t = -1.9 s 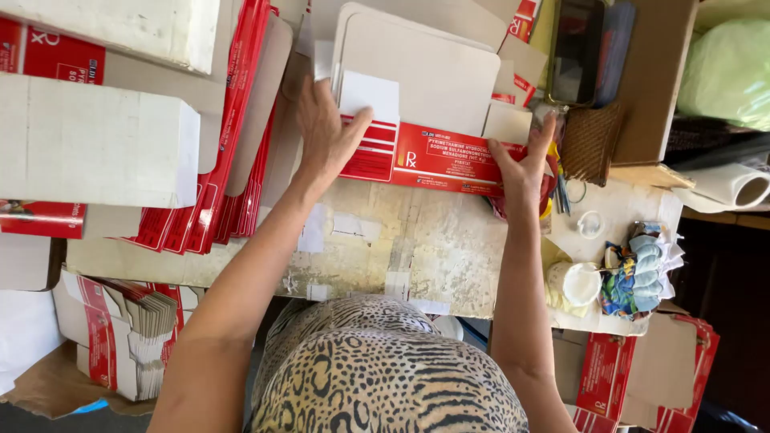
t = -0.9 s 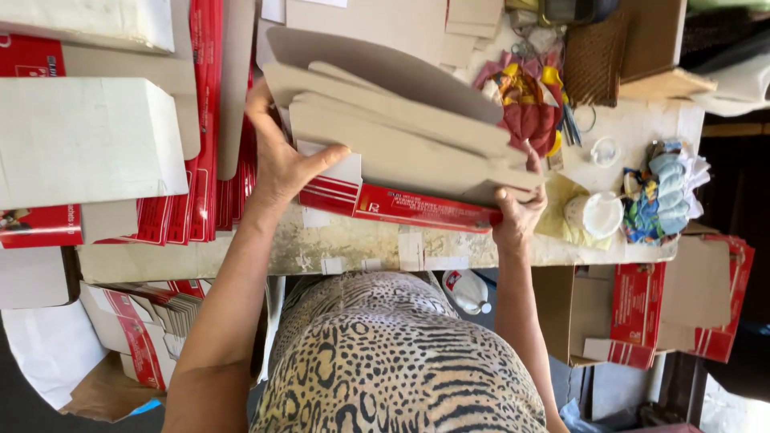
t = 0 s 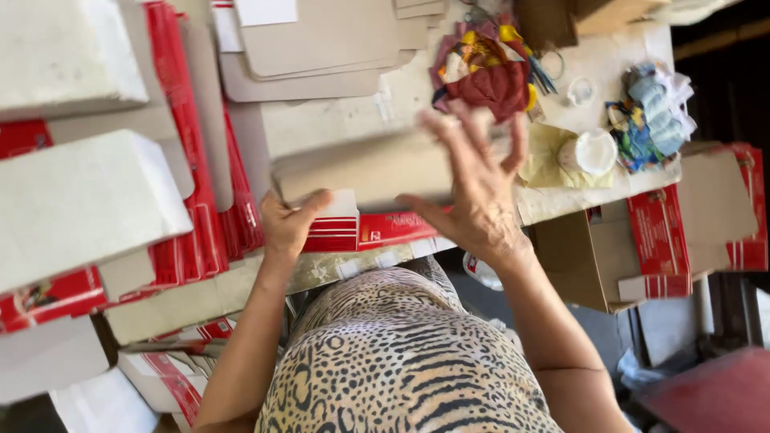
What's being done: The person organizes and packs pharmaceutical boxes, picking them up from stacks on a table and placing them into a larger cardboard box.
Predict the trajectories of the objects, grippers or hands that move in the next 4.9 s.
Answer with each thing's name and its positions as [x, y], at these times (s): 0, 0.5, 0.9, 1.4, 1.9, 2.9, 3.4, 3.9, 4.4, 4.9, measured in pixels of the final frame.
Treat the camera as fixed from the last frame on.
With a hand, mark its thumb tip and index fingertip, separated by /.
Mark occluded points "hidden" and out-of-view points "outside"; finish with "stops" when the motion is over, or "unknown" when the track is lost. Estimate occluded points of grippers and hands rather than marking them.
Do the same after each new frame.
stack of flat red and beige cartons: [379, 192] [404, 153] [710, 279] [662, 258] [639, 238] [625, 244] [617, 250] [604, 241] [619, 247] [587, 239]
left hand: [331, 202]/[320, 186] [304, 214]/[301, 226] [508, 286]/[524, 223] [430, 196]/[432, 180] [436, 197]/[437, 181] [430, 200]/[433, 186] [578, 306]/[603, 302] outside/[610, 428] [609, 294]/[618, 287] [548, 238]/[520, 226]
right hand: [393, 202]/[416, 123] [476, 221]/[454, 181] [722, 321]/[719, 290] [660, 282]/[647, 273] [595, 248]/[657, 286] [572, 255]/[638, 244] [555, 253]/[615, 242] [558, 248]/[611, 241] [620, 251]/[682, 247] [664, 203]/[719, 182]

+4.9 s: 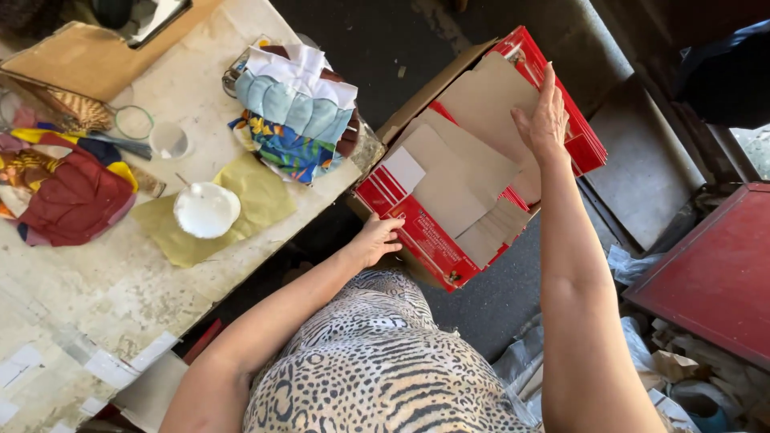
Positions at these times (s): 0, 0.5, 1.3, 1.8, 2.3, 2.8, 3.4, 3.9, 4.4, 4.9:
stack of flat red and beige cartons: [443, 202] [442, 201] [469, 213] [523, 140] [506, 161] [501, 158] [505, 175] [347, 200] stops
left hand: [402, 221]/[384, 212] [406, 214]/[391, 214] [433, 212]/[435, 208] [488, 149]/[491, 150] [462, 176]/[447, 179] [475, 194]/[478, 197] [468, 209]/[464, 209] [438, 295]/[435, 256] outside outside
right hand: [512, 118]/[552, 65] [500, 132]/[528, 72] [480, 198]/[488, 131] [548, 118]/[557, 60] [503, 162]/[541, 101] [531, 116]/[545, 78] [541, 143]/[587, 102] [480, 187]/[491, 157] [237, 265]/[212, 242] [188, 229]/[170, 212]

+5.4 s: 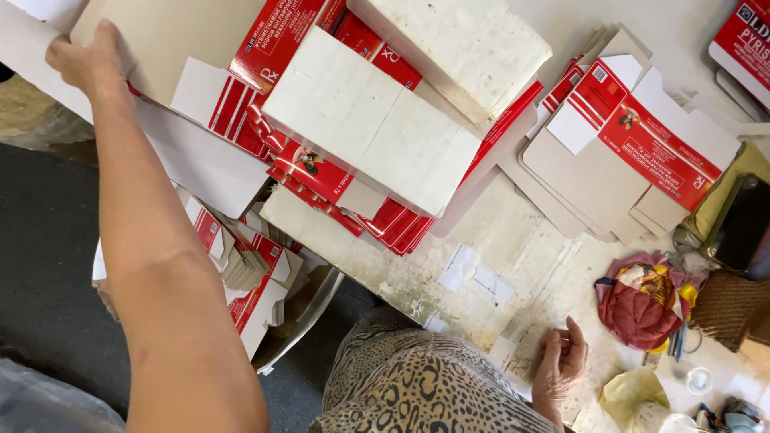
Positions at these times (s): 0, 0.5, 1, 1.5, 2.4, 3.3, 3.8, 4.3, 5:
stack of red Pyristat cartons: [205, 60] [209, 53] [195, 52] [326, 162] [524, 328] [517, 332] [511, 320] [509, 308] [519, 292]
left hand: [112, 28]/[67, 36] [122, 15]/outside [152, 7]/outside unknown
right hand: [555, 335]/[569, 322] [559, 329]/[568, 318] [554, 323]/[563, 309] [686, 361]/[678, 324] [694, 405]/[695, 362] [655, 397]/[668, 377] [649, 401]/[658, 378] [638, 400]/[652, 380] [621, 396]/[641, 374]

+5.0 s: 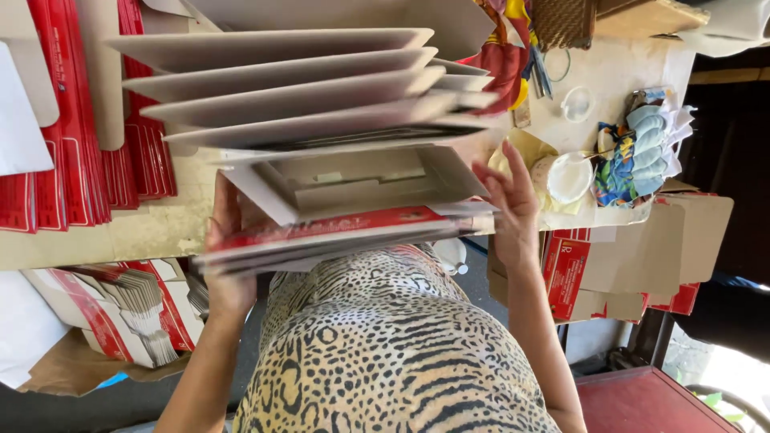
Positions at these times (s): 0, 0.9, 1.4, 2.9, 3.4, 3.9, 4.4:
stack of red Pyristat cartons: [343, 150] [330, 159] [337, 153] [311, 228] [408, 276] [671, 392] [653, 313]
left hand: [208, 225]/[230, 178] [222, 240]/[221, 195] [200, 240]/[212, 181] [243, 239]/[201, 168] [352, 249]/[341, 240] [621, 350]/[623, 334] [591, 349]/[604, 319]
right hand: [489, 186]/[507, 148] [484, 204]/[509, 158] [514, 181]/[538, 146] [418, 255]/[409, 196] [560, 302]/[530, 256] [625, 389]/[618, 339] [645, 338]/[689, 316]

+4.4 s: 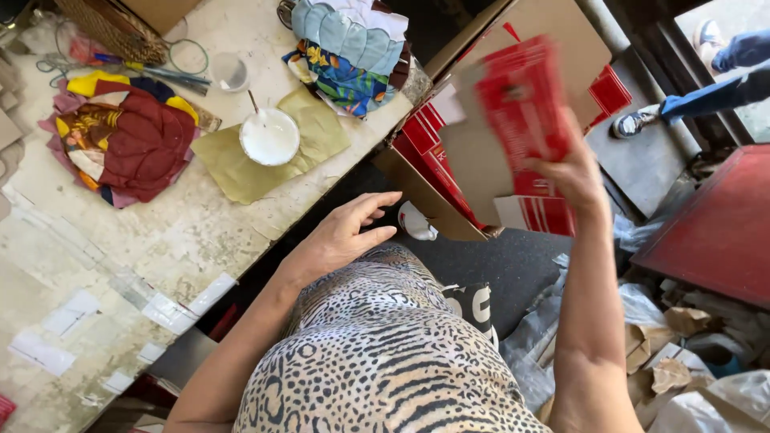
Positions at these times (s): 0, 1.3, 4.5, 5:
stack of red Pyristat cartons: [511, 138] hidden [506, 84] [506, 84]
left hand: [392, 237]/[397, 197] outside unknown
right hand: [523, 168]/[545, 113] [210, 254]/[184, 226] [152, 210]/[133, 168] outside

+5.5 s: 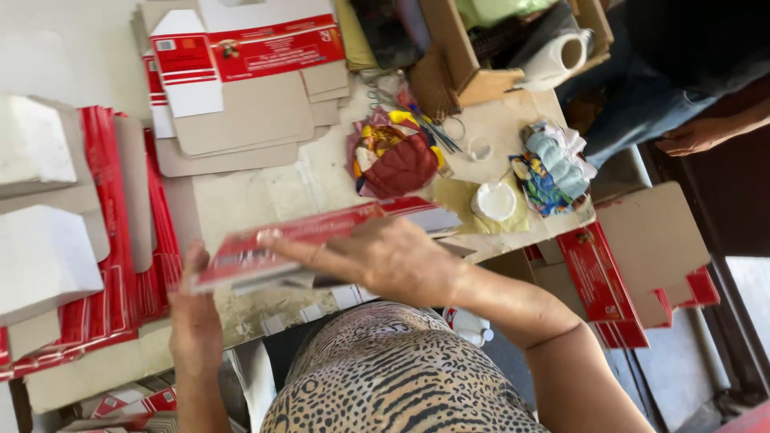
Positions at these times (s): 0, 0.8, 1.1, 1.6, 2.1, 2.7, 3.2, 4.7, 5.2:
stack of red Pyristat cartons: [319, 247] [319, 259] [319, 249] [321, 257] [321, 251] [314, 255] [311, 263] [294, 252] [305, 249]
left hand: [170, 296]/[194, 250] [214, 285]/[232, 238] [219, 301]/[226, 270] [236, 297]/[237, 247] [245, 304]/[252, 265] [243, 337]/[253, 306] [246, 349]/[257, 325] [191, 339]/[203, 295] [203, 335]/[214, 298]
right hand: [327, 268]/[279, 234] [413, 202]/[396, 176] [430, 201]/[428, 175] [426, 228]/[418, 191] [438, 224]/[425, 191] [437, 229]/[437, 206] [436, 235]/[440, 201] [434, 239]/[447, 194] [431, 239]/[438, 196]

